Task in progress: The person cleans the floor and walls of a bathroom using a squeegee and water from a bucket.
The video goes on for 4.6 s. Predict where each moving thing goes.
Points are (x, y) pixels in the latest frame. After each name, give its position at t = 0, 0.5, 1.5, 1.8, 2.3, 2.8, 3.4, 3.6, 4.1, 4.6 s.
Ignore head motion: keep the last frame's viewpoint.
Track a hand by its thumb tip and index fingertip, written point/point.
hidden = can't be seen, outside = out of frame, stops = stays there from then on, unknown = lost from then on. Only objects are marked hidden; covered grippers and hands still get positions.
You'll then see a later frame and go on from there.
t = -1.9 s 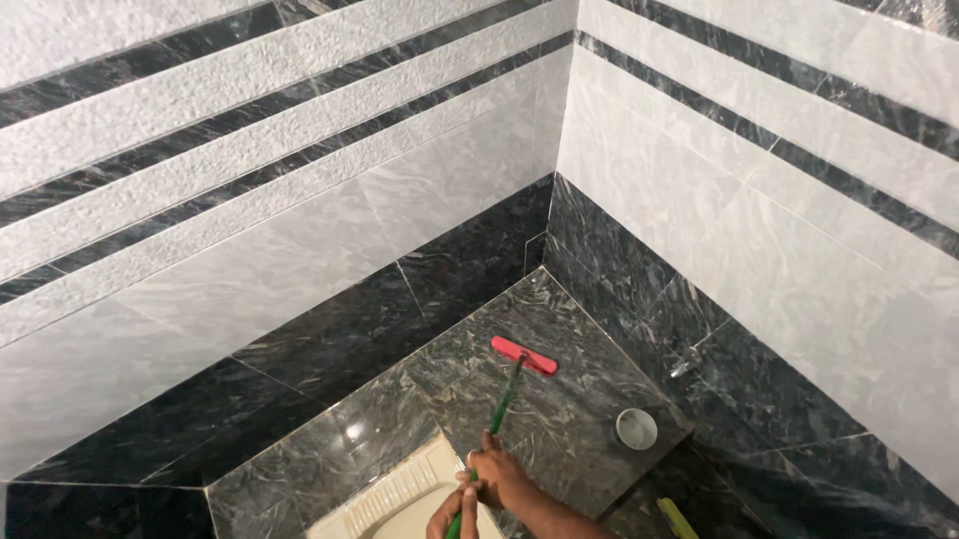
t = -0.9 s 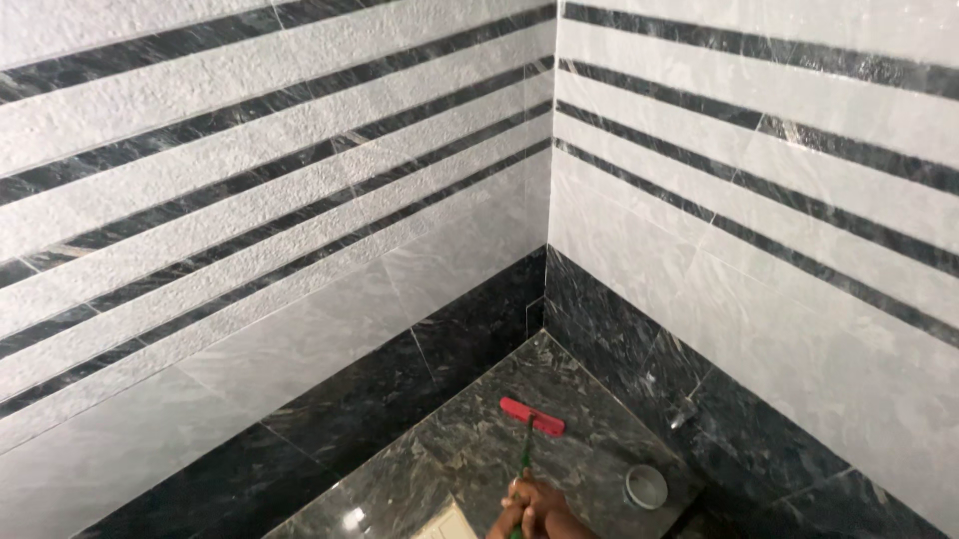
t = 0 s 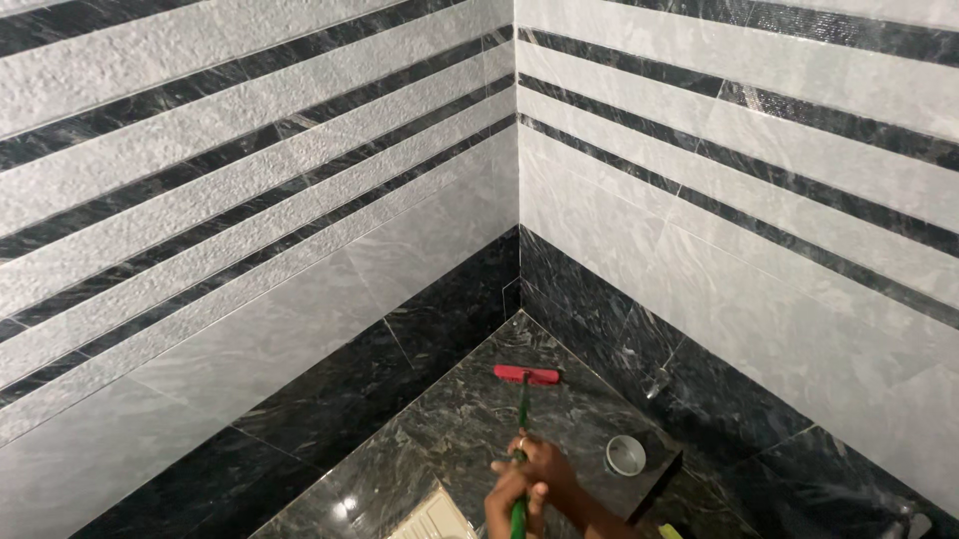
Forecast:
red squeegee with green handle: (523, 419) (524, 397) (534, 402) (532, 413) (535, 402) (539, 411) (517, 446) (477, 481) (410, 538) outside
left hand: (540, 479)/(539, 481) (535, 448)/(526, 467) outside outside (574, 503)/(567, 506) (598, 534)/(591, 536) (601, 515)/(594, 513) (573, 523)/(565, 527) outside outside
right hand: (501, 466)/(513, 453) (506, 430)/(515, 427) (537, 471)/(543, 466) (536, 479)/(541, 474) (532, 445)/(539, 440) (545, 460)/(550, 455) (542, 487)/(530, 466) (516, 515)/(498, 495) outside/(436, 538) outside

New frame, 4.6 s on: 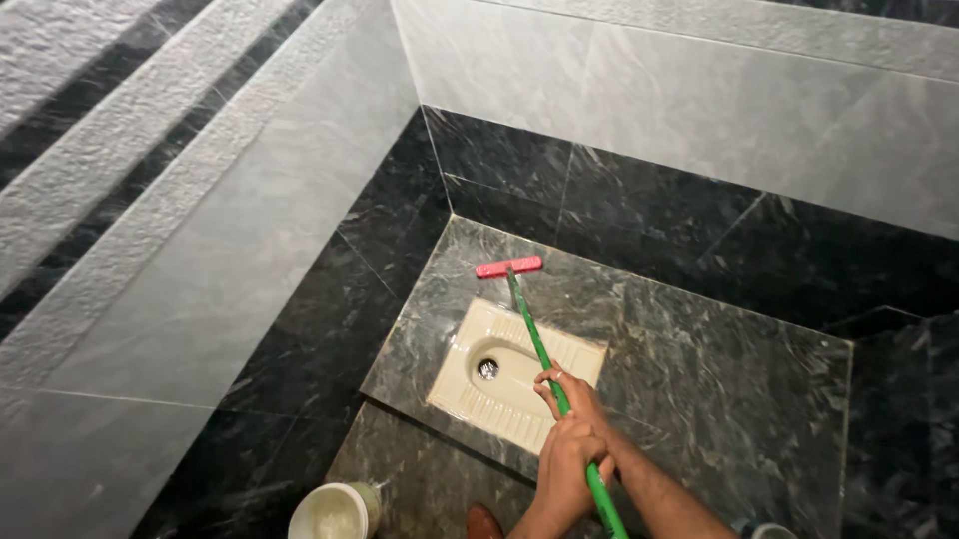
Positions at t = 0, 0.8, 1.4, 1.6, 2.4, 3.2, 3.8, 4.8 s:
red squeegee with green handle: (542, 355) (483, 319) (520, 365) (512, 364) (523, 374) (522, 365) (528, 331) (541, 356)
left hand: (608, 460)/(593, 464) (523, 396)/(512, 399) (608, 503)/(597, 495) (583, 482)/(572, 479) (581, 508)/(566, 503) (572, 489)/(558, 484) (572, 389)/(561, 343) (533, 354)/(519, 339)
right hand: (538, 389)/(543, 380) (488, 344)/(484, 340) (530, 420)/(530, 406) (515, 408)/(516, 397) (523, 423)/(526, 412) (516, 411)/(519, 399) (530, 353)/(523, 329) (556, 373)/(557, 373)

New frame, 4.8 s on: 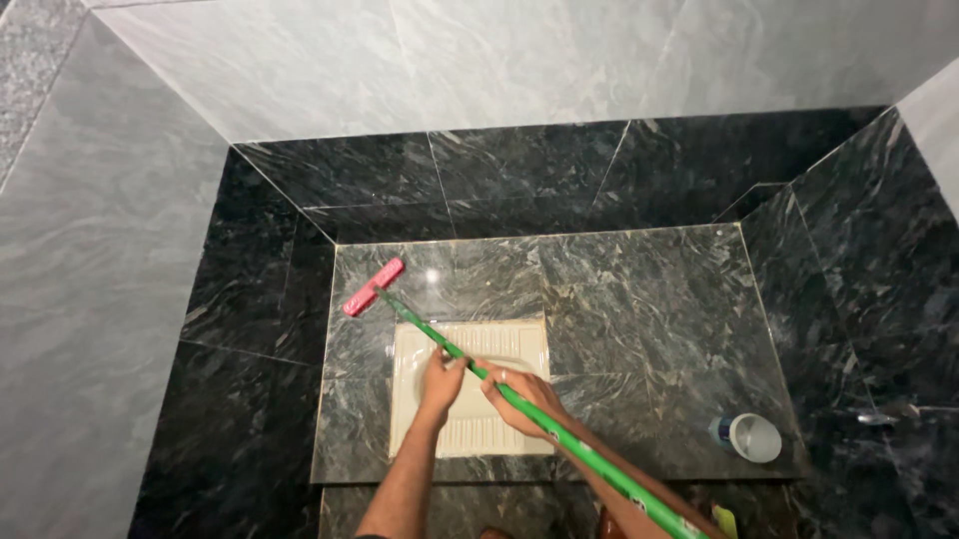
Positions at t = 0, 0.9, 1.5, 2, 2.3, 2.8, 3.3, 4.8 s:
red squeegee with green handle: (468, 362) (457, 386) (503, 392) (502, 396) (491, 389) (458, 370) (439, 359) (497, 394)
left hand: (461, 357)/(443, 344) (441, 362)/(429, 351) (516, 394)/(487, 382) (515, 399)/(487, 389) (503, 389)/(475, 376) (470, 370)/(448, 355) (450, 361)/(426, 349) (510, 399)/(482, 388)
right hand: (485, 387)/(487, 385) (455, 409)/(461, 403) (539, 446)/(547, 441) (537, 452)/(546, 445) (522, 441)/(532, 437) (487, 422)/(497, 420) (462, 408)/(473, 408) (538, 449)/(547, 444)

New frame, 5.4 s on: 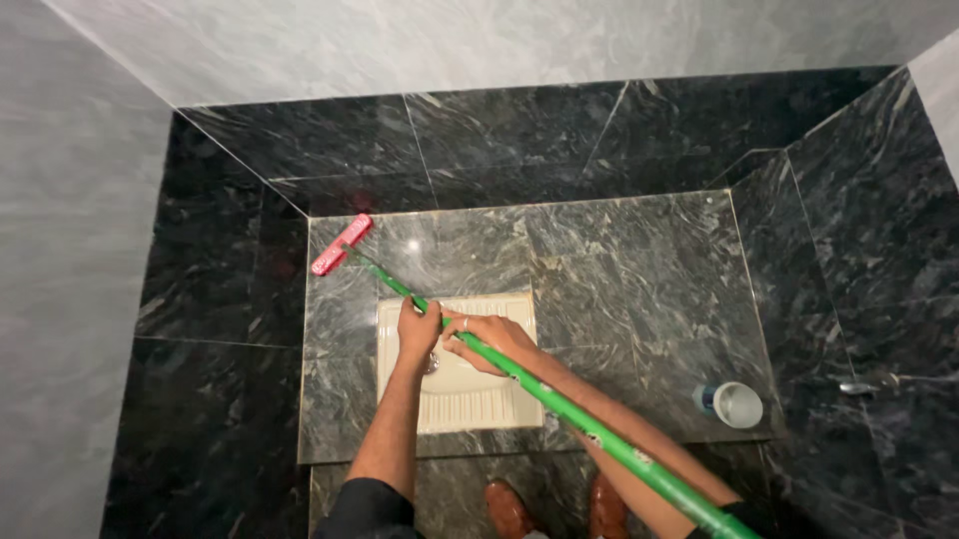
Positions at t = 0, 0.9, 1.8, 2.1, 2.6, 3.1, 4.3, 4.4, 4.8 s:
red squeegee with green handle: (465, 337) (478, 348) (512, 339) (478, 330) (433, 329) (427, 335) (313, 433) (294, 437) (272, 410)
left hand: (434, 302)/(411, 296) (486, 343)/(460, 331) (522, 333)/(493, 325) (492, 326)/(461, 319) (445, 324)/(418, 318) (439, 330)/(415, 324) (338, 428)/(302, 419) (292, 406)/(304, 417) (259, 425)/(281, 425)
right hand: (450, 353)/(454, 344) (517, 392)/(510, 384) (551, 382)/(547, 375) (518, 373)/(517, 368) (461, 373)/(464, 369) (458, 382)/(458, 378) (312, 382)/(311, 367) (290, 390)/(295, 374) (274, 389)/(274, 371)

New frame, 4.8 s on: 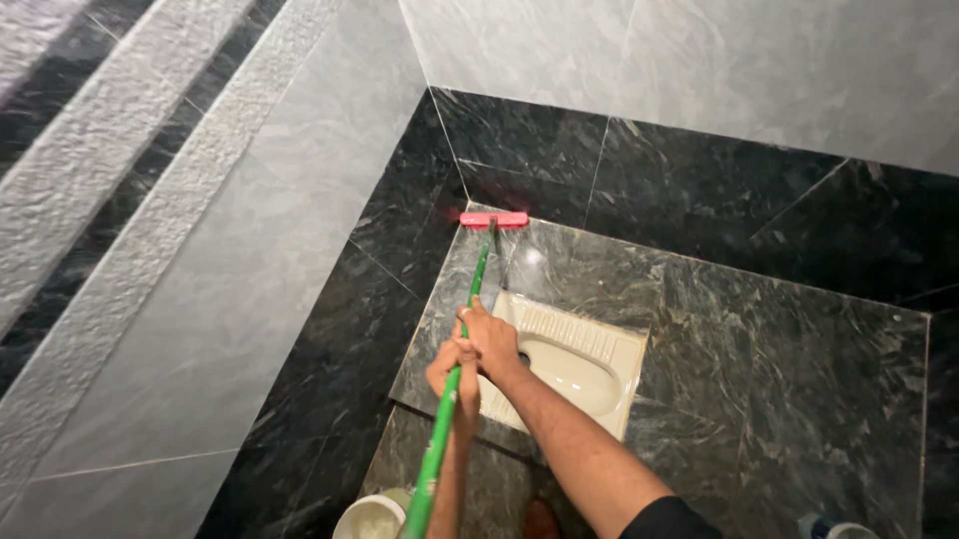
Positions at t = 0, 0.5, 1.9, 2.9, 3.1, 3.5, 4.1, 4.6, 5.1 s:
red squeegee with green handle: (462, 341) (452, 335) (413, 326) (387, 344) (387, 344) (426, 323) (431, 334) (427, 349) (425, 342)
left hand: (466, 343)/(477, 353) (455, 349)/(444, 375) (391, 363)/(380, 383) (345, 400)/(335, 420) (351, 393)/(341, 412) (418, 357)/(407, 370) (408, 417)/(403, 429) (406, 455)/(396, 470) (405, 426)/(393, 440)
right hand: (458, 328)/(461, 315) (449, 334)/(456, 324) (404, 342)/(415, 330) (370, 367)/(385, 358) (376, 364)/(386, 354) (428, 332)/(433, 323) (427, 379)/(430, 367) (408, 417)/(411, 402) (423, 387)/(426, 378)

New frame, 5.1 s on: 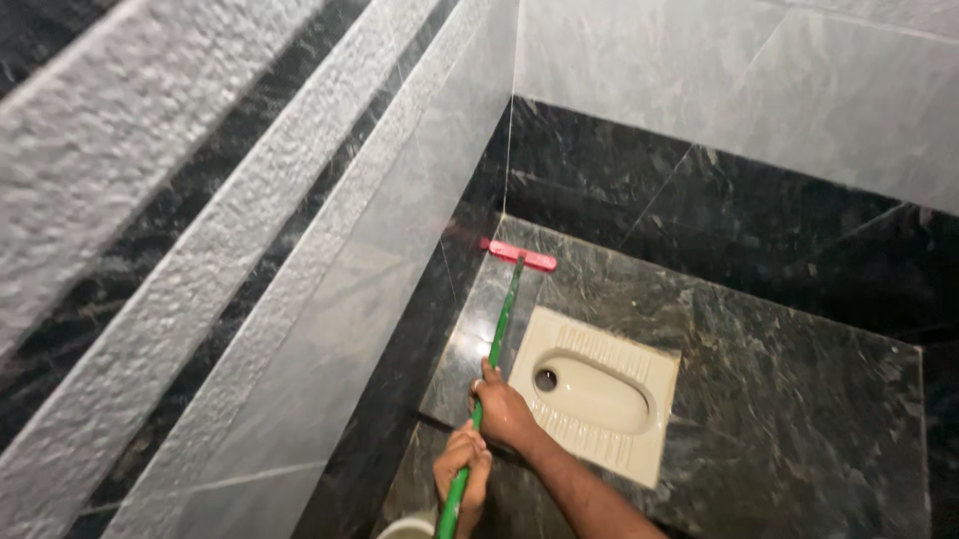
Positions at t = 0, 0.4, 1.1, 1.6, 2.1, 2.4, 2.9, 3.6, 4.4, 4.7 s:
red squeegee with green handle: (491, 364) (494, 352) (480, 385) (476, 393) (509, 356) (505, 371) (500, 406) (538, 384) (546, 386) (550, 365)
left hand: (487, 454)/(475, 470) (500, 404)/(489, 415) (464, 501)/(453, 519) (440, 507)/(433, 518) (508, 440)/(494, 458) (496, 475)/(487, 490) outside (526, 482)/(516, 501) (546, 440)/(549, 443) (561, 387)/(559, 390)
right hand: (477, 413)/(479, 402) (487, 368)/(489, 360) (463, 442)/(461, 429) (454, 458)/(456, 448) (499, 385)/(496, 379) (490, 415)/(487, 406) (467, 507)/(466, 492) (520, 422)/(518, 416) (525, 371)/(536, 360) (537, 352)/(544, 345)

